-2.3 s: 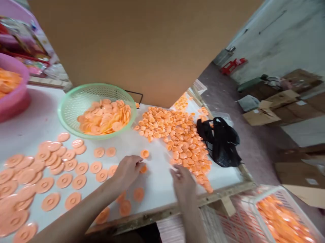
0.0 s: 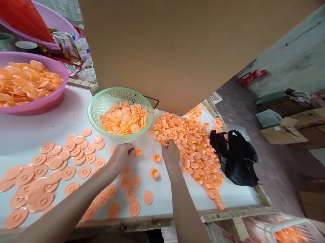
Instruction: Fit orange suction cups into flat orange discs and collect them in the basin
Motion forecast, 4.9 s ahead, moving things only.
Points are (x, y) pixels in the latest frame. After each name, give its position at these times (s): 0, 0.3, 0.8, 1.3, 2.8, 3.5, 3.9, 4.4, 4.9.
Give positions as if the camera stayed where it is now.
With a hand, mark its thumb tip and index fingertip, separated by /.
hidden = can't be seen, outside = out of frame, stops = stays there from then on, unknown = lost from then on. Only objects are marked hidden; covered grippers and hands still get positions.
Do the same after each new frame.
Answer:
flat orange disc: hidden (132, 166) (133, 165) (134, 162) (130, 160) (143, 166) stops
orange suction cup: hidden hidden hidden hidden hidden (156, 133) (148, 169) (141, 182) (140, 178)
left hand: (131, 154)/(133, 157) (127, 168)/(130, 168) (131, 164)/(130, 169) (130, 163)/(129, 167) (128, 163)/(130, 161) (131, 173)/(136, 170) (132, 176)/(137, 175) (136, 179)/(137, 178) (133, 176)/(135, 178)
right hand: (165, 146)/(165, 145) (153, 156)/(152, 157) (139, 165)/(137, 167) (138, 162)/(135, 166) (135, 161)/(133, 164) (156, 134)/(156, 136) (151, 165)/(150, 173) (142, 178)/(143, 182) (141, 177)/(141, 181)

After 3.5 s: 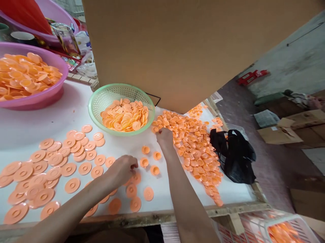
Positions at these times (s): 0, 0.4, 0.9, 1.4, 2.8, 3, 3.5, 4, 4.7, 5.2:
orange suction cup: (157, 130) (150, 166) (143, 178) (141, 174) hidden hidden hidden hidden hidden hidden
flat orange disc: hidden hidden hidden hidden hidden (120, 161) (118, 158) (123, 155) (135, 147) (135, 147)
flat orange disc: hidden hidden hidden hidden hidden hidden hidden hidden (117, 172) (119, 161)
left hand: (133, 169)/(138, 167) (134, 172)/(138, 171) (138, 176)/(138, 175) (135, 172)/(137, 175) unknown
right hand: (157, 132)/(157, 133) (153, 162)/(152, 170) (143, 175)/(145, 178) (143, 174)/(142, 178) (130, 157)/(129, 159) (128, 159)/(125, 162) (124, 159)/(121, 163) (128, 157)/(126, 160) (176, 144)/(173, 142) (129, 158)/(126, 161)

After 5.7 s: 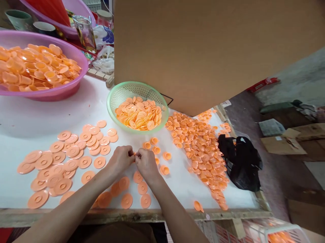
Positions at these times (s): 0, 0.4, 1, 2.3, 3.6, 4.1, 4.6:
flat orange disc: (134, 155) (135, 156) (142, 153) stops
flat orange disc: hidden hidden (134, 167) (133, 163) (136, 158) stops
left hand: (131, 155)/(130, 159) (133, 154)/(132, 158) (132, 169)/(135, 168) (130, 164)/(127, 169) (128, 177)/(130, 178) (132, 176)/(132, 179) (129, 179)/(130, 180)
right hand: (137, 156)/(135, 159) (155, 149)/(153, 149) (158, 159)/(157, 159) (136, 166)/(135, 170) (179, 160)/(178, 156) (153, 183)/(150, 178) (149, 186)/(143, 184)

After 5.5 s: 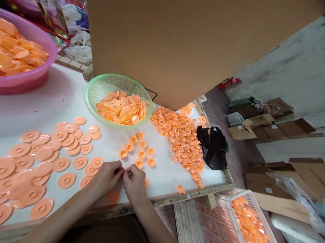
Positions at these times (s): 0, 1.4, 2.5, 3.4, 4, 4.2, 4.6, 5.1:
flat orange disc: (124, 171) (129, 168) (140, 163) hidden hidden hidden hidden hidden
orange suction cup with disc: hidden hidden (149, 181) (137, 166) stops
flat orange disc: hidden hidden hidden (134, 194) (136, 186) (136, 185) (138, 181) (138, 180)
left hand: (123, 170)/(120, 177) (133, 169)/(128, 163) (147, 181)/(148, 181) (131, 180)/(132, 176) (134, 186)/(135, 185) (139, 184)/(135, 184) (135, 182)/(136, 187) (138, 178)/(136, 183)
right hand: (126, 172)/(125, 177) (154, 169)/(151, 161) (151, 184)/(150, 187) (174, 165)/(176, 163) (146, 189)/(144, 189) (142, 183)/(141, 186) (141, 184)/(141, 187) (155, 169)/(152, 169)

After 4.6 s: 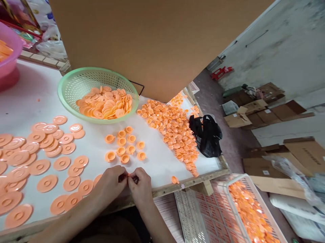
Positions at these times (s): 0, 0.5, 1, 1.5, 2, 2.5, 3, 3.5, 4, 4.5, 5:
flat orange disc: (128, 175) (129, 174) (127, 168) (127, 168) (127, 168) (127, 168) (127, 168) (127, 168) hidden hidden hidden
flat orange disc: hidden hidden (116, 183) (116, 185) (119, 183) (119, 182) (119, 186) (123, 182) hidden hidden hidden
flat orange disc: hidden hidden hidden hidden (107, 175) (107, 175) (107, 175) (107, 175) (105, 177) (101, 180) (102, 180)
orange suction cup: hidden hidden (159, 160) (159, 160) (159, 160) (159, 160) (159, 160) (140, 175) (105, 178) hidden hidden
left hand: (125, 177)/(126, 181) (128, 172)/(126, 177) (111, 182)/(114, 182) (117, 183)/(114, 184) (116, 185)/(118, 189) (117, 183)/(114, 190) (114, 182)/(115, 185) (102, 184)/(107, 179) (104, 177)/(107, 176) (102, 175)/(99, 183) (102, 176)/(103, 178)
right hand: (132, 178)/(131, 181) (146, 161)/(143, 162) (161, 152)/(159, 152) (125, 183)/(122, 185) (125, 184)/(122, 187) (123, 184)/(122, 188) (131, 180)/(129, 179) (144, 169)/(140, 167) (114, 170)/(110, 176) (109, 174)/(106, 178) (108, 175)/(104, 179)

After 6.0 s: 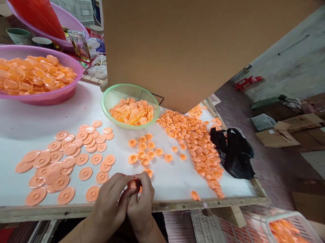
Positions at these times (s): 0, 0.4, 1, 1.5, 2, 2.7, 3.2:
flat orange disc: (133, 184) (143, 187) (143, 187) hidden hidden hidden hidden
orange suction cup: (133, 184) (143, 187) (143, 187) hidden hidden hidden hidden
flat orange disc: hidden (132, 176) (110, 167) (119, 165) (118, 165) (123, 166) (128, 167)
orange suction cup: hidden (169, 159) (170, 158) (126, 165) (120, 164) (124, 166) (128, 168)
left hand: (129, 186)/(136, 181) (133, 174)/(134, 172) (110, 168)/(113, 162) (117, 167)/(119, 160) (117, 166)/(119, 165) (118, 161)/(116, 165) (127, 171)/(126, 157)
right hand: (134, 184)/(132, 182) (176, 165)/(174, 159) (174, 158)/(170, 154) (129, 159)/(125, 163) (125, 159)/(121, 163) (119, 160)/(119, 163) (132, 169)/(129, 158)

